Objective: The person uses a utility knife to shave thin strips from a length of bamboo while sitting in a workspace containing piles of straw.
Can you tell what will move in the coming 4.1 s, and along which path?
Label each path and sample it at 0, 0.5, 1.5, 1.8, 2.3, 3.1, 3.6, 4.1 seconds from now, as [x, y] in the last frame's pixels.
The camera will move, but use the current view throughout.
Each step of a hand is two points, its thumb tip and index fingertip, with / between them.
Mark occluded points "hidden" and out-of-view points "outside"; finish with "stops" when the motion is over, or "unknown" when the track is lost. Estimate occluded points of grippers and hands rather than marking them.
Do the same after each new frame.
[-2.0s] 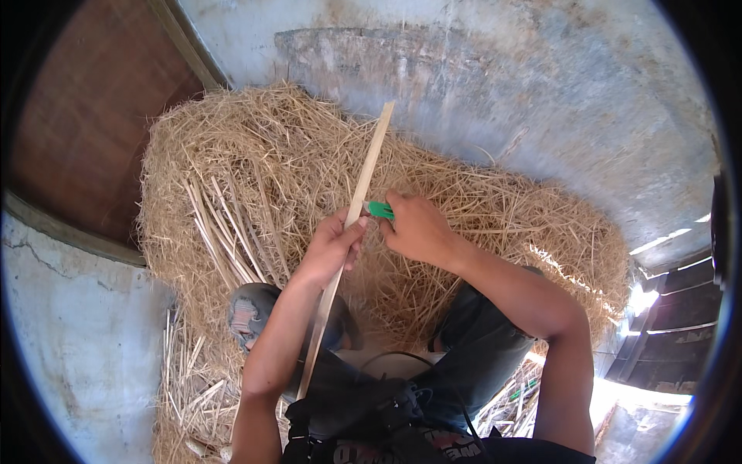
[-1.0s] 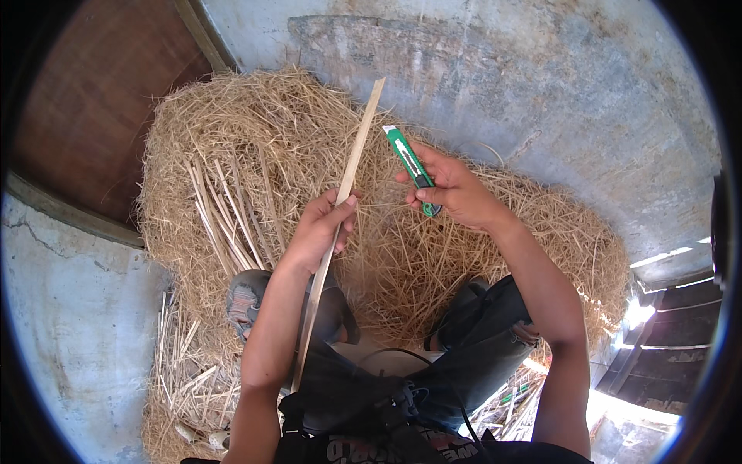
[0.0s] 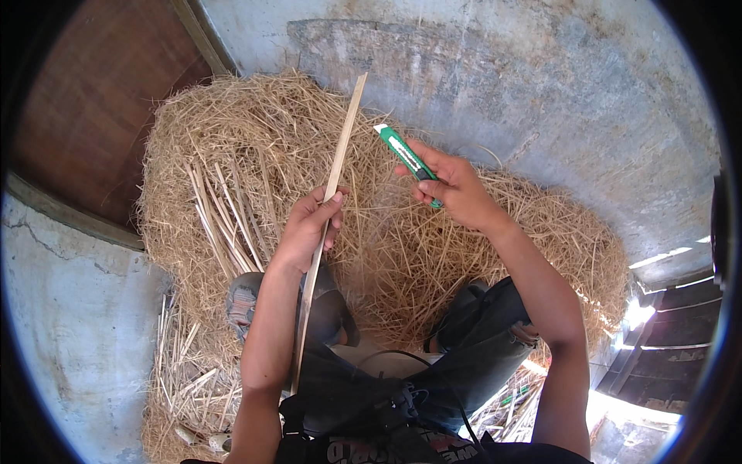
long flat bamboo strip: [322, 230] [321, 228] [324, 229] [333, 236] [343, 245] [351, 262] [359, 262] [350, 261]
green utility knife: [409, 162] [408, 162] [410, 169] [394, 196] [403, 212] [409, 177] [465, 151] [389, 215]
left hand: [339, 194]/[347, 194] [337, 194]/[346, 194] [343, 194]/[350, 195] [357, 204]/[358, 204] [369, 218]/[362, 206] [368, 237]/[357, 223] [382, 238]/[372, 227] [370, 231]/[361, 220]
right hand: [420, 185]/[408, 140] [420, 182]/[405, 141] [414, 177]/[401, 162] [397, 206]/[401, 195] [401, 221]/[414, 221] [411, 193]/[420, 195] [458, 166]/[467, 177] [401, 223]/[410, 223]

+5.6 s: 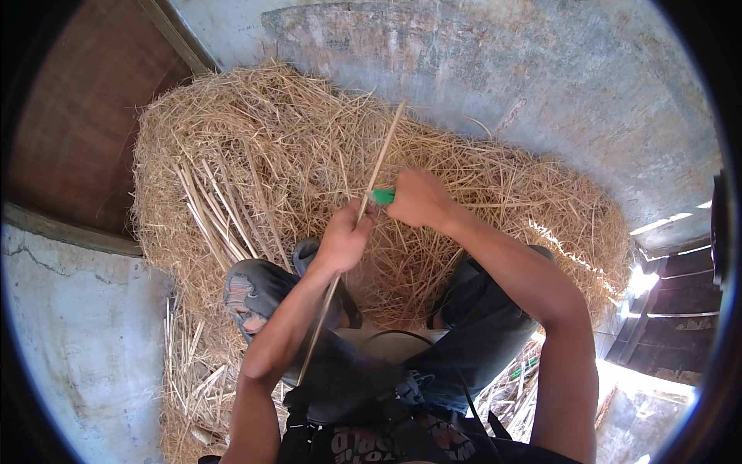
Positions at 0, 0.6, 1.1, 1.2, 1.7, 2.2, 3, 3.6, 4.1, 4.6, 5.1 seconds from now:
long flat bamboo strip: [350, 242] [348, 257] [349, 256] [350, 257] [349, 270] [348, 267] [341, 268] [346, 267] [342, 246] [353, 245] [350, 245]
green utility knife: [387, 197] [474, 133] [398, 200] [399, 202] [448, 129] [394, 211] [421, 169] [403, 178] [489, 118] [403, 182] [481, 127]
left hand: [370, 219]/[372, 216] [381, 226]/[387, 227] [381, 213]/[383, 221] [381, 214]/[382, 221] [374, 239]/[376, 241] [374, 226]/[369, 225] [365, 221]/[353, 224] [372, 224]/[357, 222] [375, 192]/[372, 203] [387, 186]/[390, 201] [381, 207]/[377, 227]
right hand: [402, 203]/[409, 201] [469, 153]/[476, 158] [411, 213]/[422, 213] [411, 216]/[422, 216] [442, 147]/[452, 161] [410, 219]/[421, 218] [432, 184]/[441, 189] [412, 186]/[420, 191] [488, 130]/[495, 138] [412, 194]/[421, 193] [474, 137]/[482, 149]

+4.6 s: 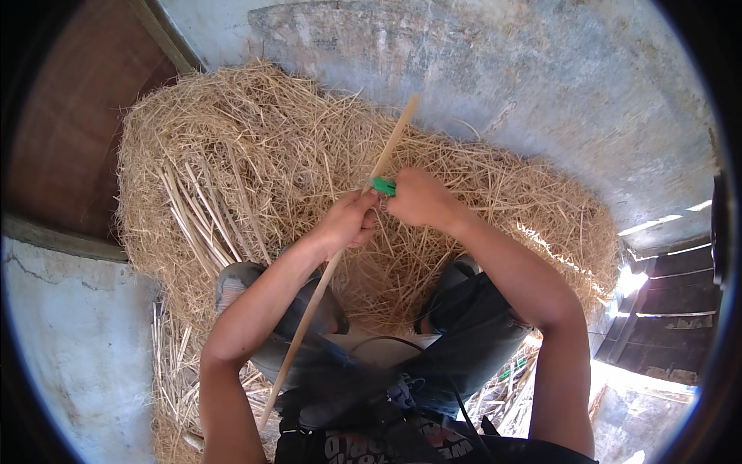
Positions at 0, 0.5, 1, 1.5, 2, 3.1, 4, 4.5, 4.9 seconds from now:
long flat bamboo strip: [337, 253] [334, 254] [324, 260] [335, 254] [333, 265] [337, 264] [326, 254] [332, 259] [325, 263]
green utility knife: [388, 188] [470, 130] [382, 181] [453, 134] [448, 124] [482, 128] [377, 201] [427, 160] [412, 155]
left hand: [373, 192]/[376, 207] [366, 214]/[362, 234] [356, 210]/[354, 226] [365, 202]/[361, 220] [368, 220]/[352, 227] [369, 227]/[352, 222] [358, 212]/[346, 204] [359, 224]/[346, 216] [358, 227]/[345, 218]
right hand: [398, 200]/[408, 198] [462, 140]/[471, 152] [393, 189]/[401, 191] [450, 150]/[457, 156] [440, 141]/[449, 154] [476, 139]/[480, 149] [392, 204]/[399, 200] [432, 179]/[435, 181] [419, 167]/[428, 172]

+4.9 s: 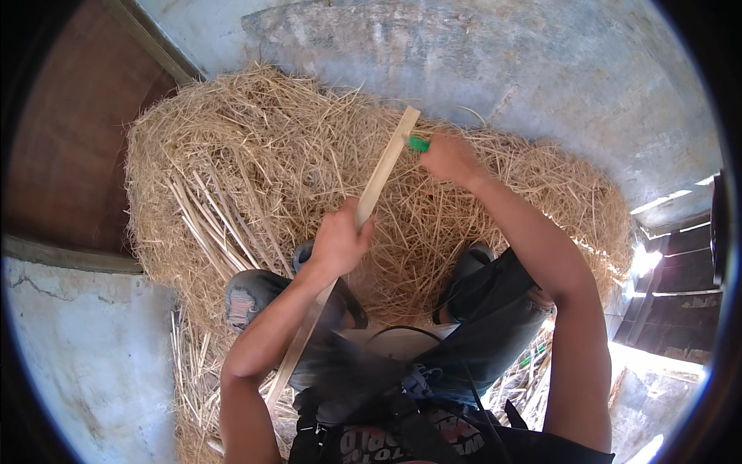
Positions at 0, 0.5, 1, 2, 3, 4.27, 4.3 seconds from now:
long flat bamboo strip: [341, 259] [347, 249] [335, 246] [345, 255] [350, 243] [344, 254] [342, 252]
green utility knife: [421, 145] [464, 111] [417, 151] [408, 167] [458, 111] [487, 117] [482, 117]
left hand: [372, 220]/[358, 213] [376, 209]/[367, 213] [366, 195]/[372, 206] [376, 204]/[380, 218] [382, 206]/[376, 213] [381, 210]/[362, 207] [380, 206]/[361, 205]
right hand: [429, 157]/[439, 161] [453, 124]/[460, 118] [420, 164]/[396, 119] [417, 186]/[426, 186] [455, 137]/[459, 141] [475, 125]/[486, 135] [470, 126]/[482, 135]

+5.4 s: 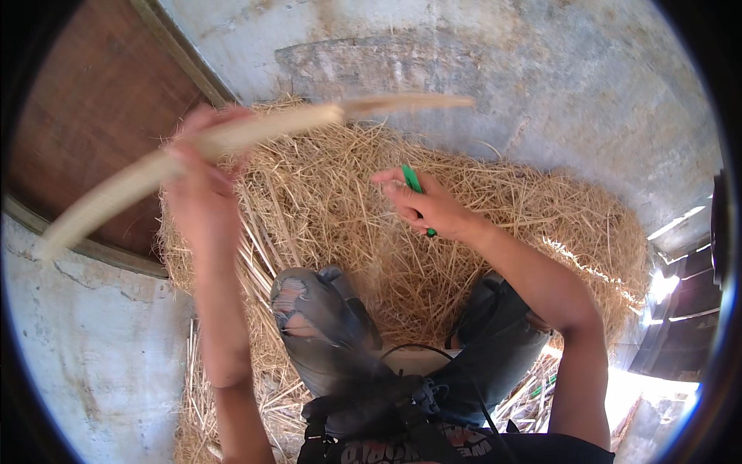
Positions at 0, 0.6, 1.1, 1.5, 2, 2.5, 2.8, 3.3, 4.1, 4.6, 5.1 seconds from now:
long flat bamboo strip: [255, 128] [449, 161] [404, 160] [343, 129] [346, 148] [368, 132] [424, 163] [407, 208] [413, 170] stops
green utility knife: [417, 195] [481, 150] [463, 154] [382, 237] [372, 233] [383, 212] [450, 131] [544, 121] [446, 158] stops
left hand: [172, 145]/[210, 116] [345, 261]/[393, 257] [360, 250]/[382, 256] [360, 249]/[365, 246] [359, 255]/[355, 239] [369, 263]/[362, 238] [396, 298]/[391, 272] [360, 344]/[368, 328] [360, 323]/[362, 299] [214, 447]/[302, 364] [248, 454]/[232, 320]
right hand: [386, 189]/[375, 187] [459, 132]/[452, 149] [428, 164]/[434, 168] [398, 246]/[401, 241] [387, 239]/[391, 237] [392, 201]/[401, 204] [456, 139]/[457, 144] [538, 133]/[543, 134] [408, 156]/[429, 173] [406, 159]/[428, 179] [415, 163]/[437, 184]

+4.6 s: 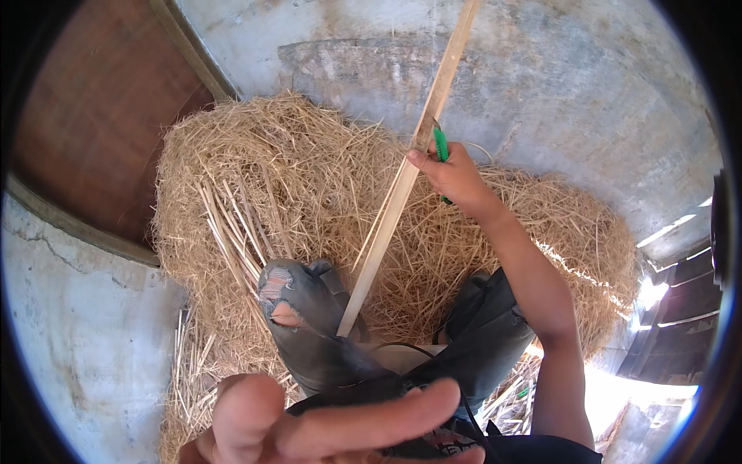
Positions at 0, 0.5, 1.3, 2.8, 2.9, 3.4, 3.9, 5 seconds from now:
long flat bamboo strip: [413, 160] [415, 159] [398, 150] [370, 173] [366, 176] [366, 217] [363, 225] [374, 214]
green utility knife: [443, 155] [443, 155] [429, 171] [439, 167] [443, 167] [402, 193] [392, 200] [435, 164]
thin bamboo sliver: [378, 217] [378, 219] [332, 156] hidden hidden hidden hidden hidden
left hand: [207, 401]/[310, 305] [244, 402]/[251, 254] [285, 185]/[286, 179] [357, 217]/[380, 215] [351, 216]/[373, 215] [355, 254]/[364, 242] [356, 265]/[352, 237] [349, 267]/[362, 248]
right hand: [410, 152]/[429, 173] [418, 156]/[437, 177] [400, 186]/[420, 192] [407, 185]/[421, 185] [421, 182]/[436, 186] [415, 207]/[415, 204] [408, 210]/[410, 209] [406, 152]/[412, 164]

